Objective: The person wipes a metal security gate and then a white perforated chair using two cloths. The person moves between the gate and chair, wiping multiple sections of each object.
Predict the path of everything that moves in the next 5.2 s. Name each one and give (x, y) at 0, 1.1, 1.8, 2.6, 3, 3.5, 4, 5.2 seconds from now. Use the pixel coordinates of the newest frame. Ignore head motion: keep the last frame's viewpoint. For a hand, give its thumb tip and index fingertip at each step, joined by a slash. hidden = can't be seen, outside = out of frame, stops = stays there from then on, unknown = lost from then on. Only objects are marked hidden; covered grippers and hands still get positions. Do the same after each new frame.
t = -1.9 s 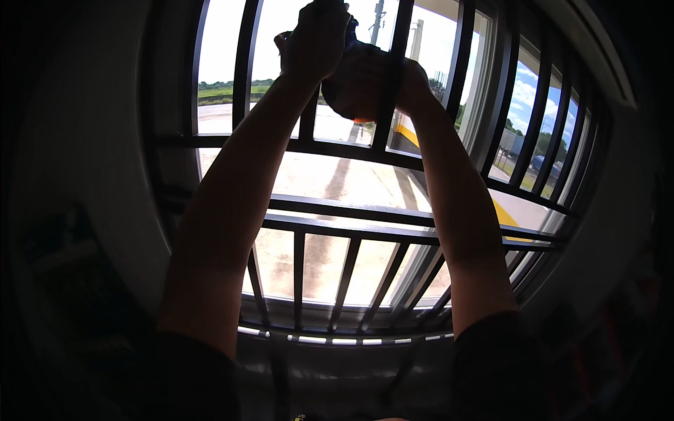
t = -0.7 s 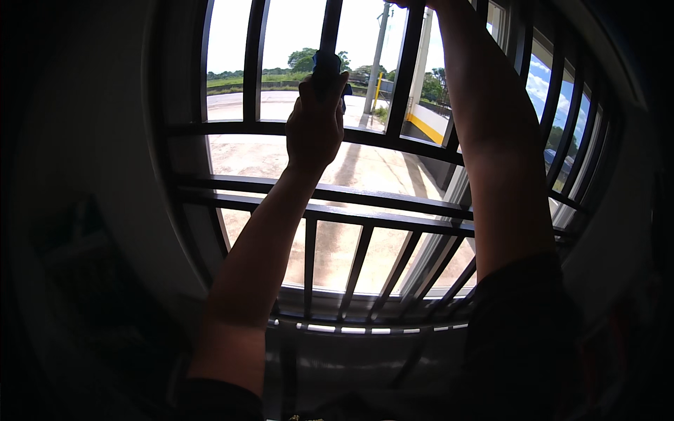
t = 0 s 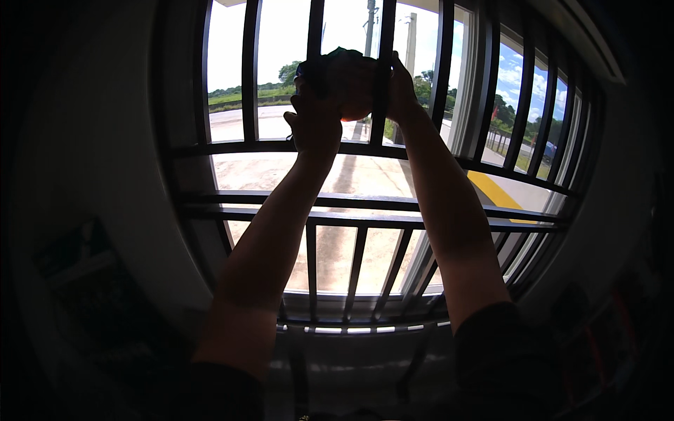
blue and dark gray cloth: (311, 84) (321, 80) (302, 90) (293, 88) (304, 85) (284, 86) (231, 94) (234, 98)
orange, green and black cloth: (345, 84) (349, 128) (331, 75) (310, 27) (352, 4) (322, 72) (352, 112) (294, 106)
left hand: (331, 110)/(323, 90) (330, 115)/(327, 91) (318, 108)/(315, 86) (311, 107)/(306, 87) (317, 107)/(312, 86) (307, 103)/(296, 84) (250, 99)/(235, 76) (240, 105)/(219, 94)
right hand: (393, 50)/(362, 61) (338, 104)/(343, 102) (326, 83)/(329, 62) (311, 3)/(305, 10) outside (300, 71)/(294, 63) (366, 109)/(343, 111) (275, 89)/(274, 94)

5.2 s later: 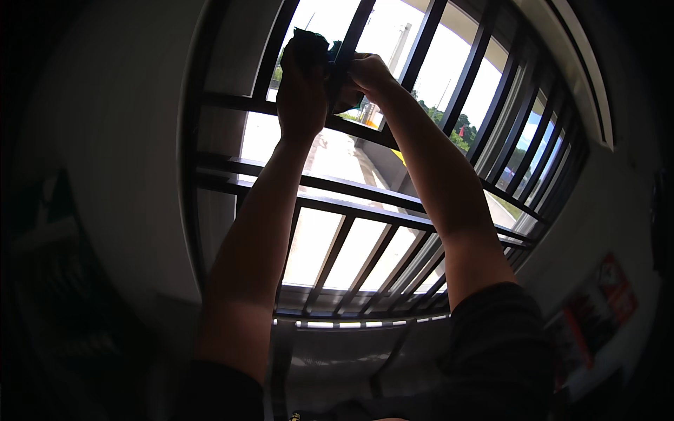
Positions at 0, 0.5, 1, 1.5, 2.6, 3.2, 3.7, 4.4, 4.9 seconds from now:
blue and dark gray cloth: (310, 53) (311, 48) (313, 46) (317, 54) hidden hidden (274, 134) (256, 155) (253, 156)
orange, green and black cloth: (345, 84) outside (321, 0) (306, 15) (297, 93) (296, 94) (301, 122) (388, 158) (406, 176)
left hand: (317, 62)/(289, 41) (318, 65)/(292, 41) (316, 48)/(307, 20) (317, 64)/(308, 30) (277, 67)/(273, 43) (287, 143)/(280, 109) (276, 134)/(272, 120) (238, 140)/(239, 130) (245, 142)/(245, 125)
right hand: (333, 60)/(327, 64) outside outside (322, 5)/(325, 2) (273, 29)/(272, 27) (309, 129)/(298, 122) (280, 119)/(276, 102) (389, 150)/(387, 156) (407, 168)/(413, 176)

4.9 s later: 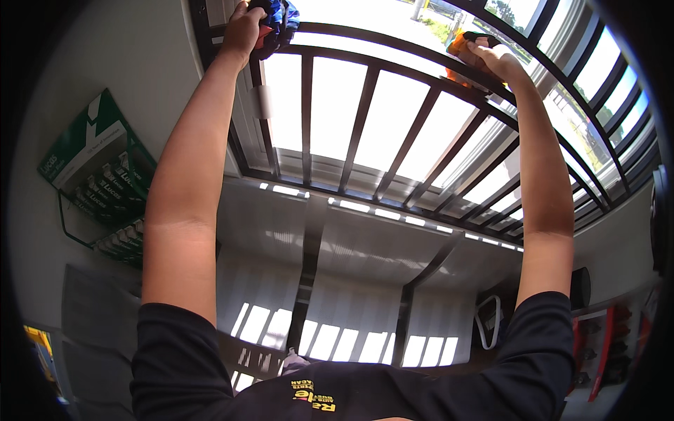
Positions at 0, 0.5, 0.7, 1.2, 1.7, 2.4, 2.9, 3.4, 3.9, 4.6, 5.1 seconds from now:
blue and dark gray cloth: (274, 23) (284, 67) (274, 89) (262, 236) (357, 182) (364, 165) (357, 183) (345, 201) (371, 216) (377, 211) (436, 139)
orange, green and black cloth: (471, 58) (292, 13) (268, 17) (473, 91) (473, 157) hidden hidden hidden (436, 181) (487, 98) (457, 89)
left hand: (260, 11)/outside (261, 60)/(272, 43) (264, 83)/(277, 66) (251, 234)/(254, 221) (351, 180)/(347, 168) (352, 160)/(350, 152) (344, 178)/(345, 171) (338, 197)/(335, 191) (362, 209)/(359, 202) (370, 209)/(377, 187) (437, 131)/(448, 103)
right hand: (469, 47)/(480, 61) outside/(273, 13) (242, 7)/(260, 16) (442, 20)/(452, 35) (498, 153)/(482, 156) (511, 108)/(506, 92) (481, 103)/(480, 102) (470, 121)/(476, 117) (432, 179)/(433, 180) (509, 96)/(495, 85) (462, 104)/(446, 99)

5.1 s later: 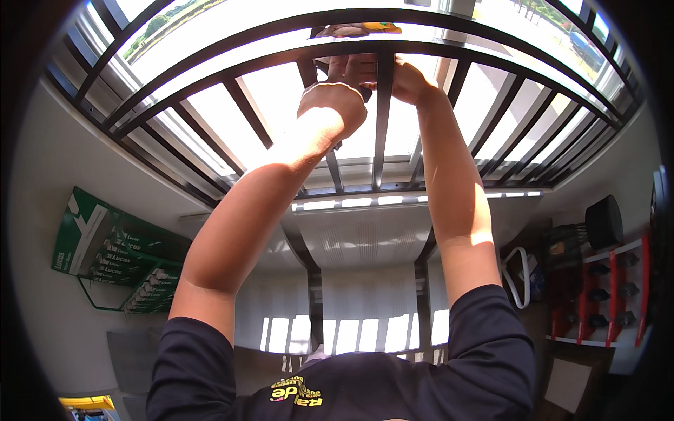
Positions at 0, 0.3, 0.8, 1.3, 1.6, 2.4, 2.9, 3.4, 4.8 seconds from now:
blue and dark gray cloth: (353, 111) (341, 130) (286, 202) (240, 217) (256, 214) (255, 115) (264, 40) (259, 35) (201, 72)
orange, green and black cloth: (356, 40) (353, 49) (344, 24) (332, 66) (350, 133) (349, 49) (318, 158) (308, 82) (348, 131)
left hand: (347, 102)/(352, 62) (348, 99)/(342, 84) (281, 175)/(304, 138) (224, 214)/(230, 184) (241, 208)/(242, 192) (231, 47)/(227, 21) (255, 21)/(249, 23) (254, 27)/(249, 21) (254, 27)/(245, 16)
right hand: (373, 54)/(353, 58) (383, 106)/(368, 84) (357, 42)/(364, 32) (362, 62)/(349, 50) (362, 138)/(354, 133) (354, 49)/(352, 33) (322, 139)/(323, 145) (335, 91)/(321, 82) (337, 146)/(336, 145)

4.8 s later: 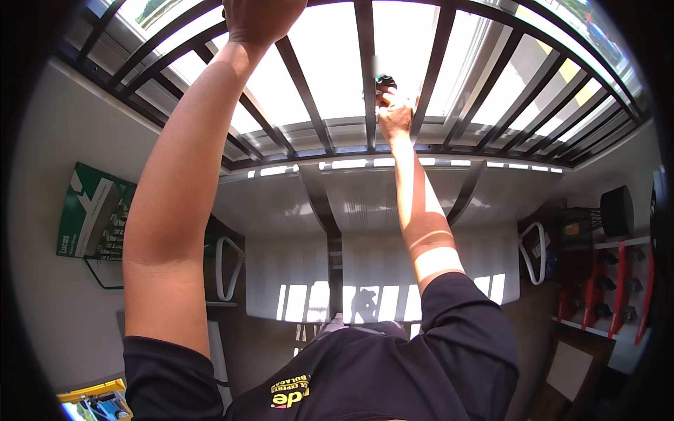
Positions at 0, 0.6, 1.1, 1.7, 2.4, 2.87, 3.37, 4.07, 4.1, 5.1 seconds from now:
blue and dark gray cloth: (237, 8) (226, 8) (217, 9) (188, 27) (183, 21) (184, 27) (201, 7) (186, 24) (182, 28) outside
orange, green and black cloth: (383, 86) (331, 57) (334, 40) (323, 13) (331, 60) (338, 48) (354, 110) (300, 46) (299, 54) (251, 101)
right hand: (371, 101)/(370, 100) (330, 80)/(330, 62) (329, 43)/(357, 24) (307, 20)/(301, 6) (322, 73)/(318, 67) (326, 60)/(333, 57) (333, 111)/(331, 113) (305, 56)/(297, 51) (305, 67)/(297, 63) (265, 94)/(263, 95)

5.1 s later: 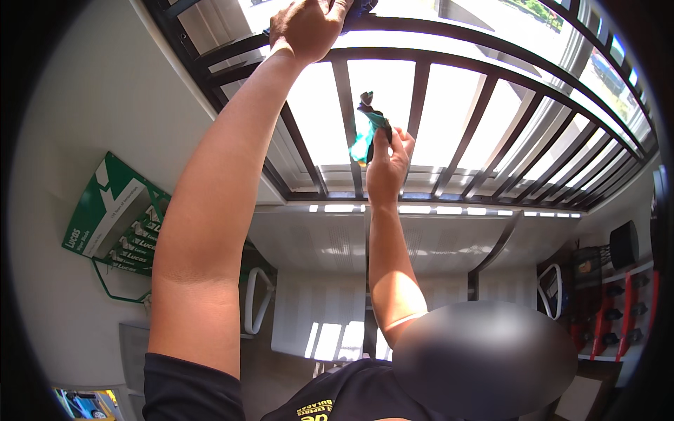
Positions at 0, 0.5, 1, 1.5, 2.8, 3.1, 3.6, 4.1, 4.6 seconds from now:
blue and dark gray cloth: (348, 11) (353, 12) (357, 21) hidden hidden hidden (351, 26) (356, 26) (361, 25)
orange, green and black cloth: (371, 133) (372, 85) (389, 42) (341, 130) (385, 137) (384, 142) (386, 46) (386, 93) (357, 150)
right hand: (390, 130)/(381, 130) (389, 74)/(392, 68) (389, 42)/(393, 23) (358, 133)/(351, 125) (379, 132)/(385, 133) (393, 137)/(397, 141) (367, 41)/(389, 30) (385, 95)/(412, 80) (369, 141)/(362, 142)

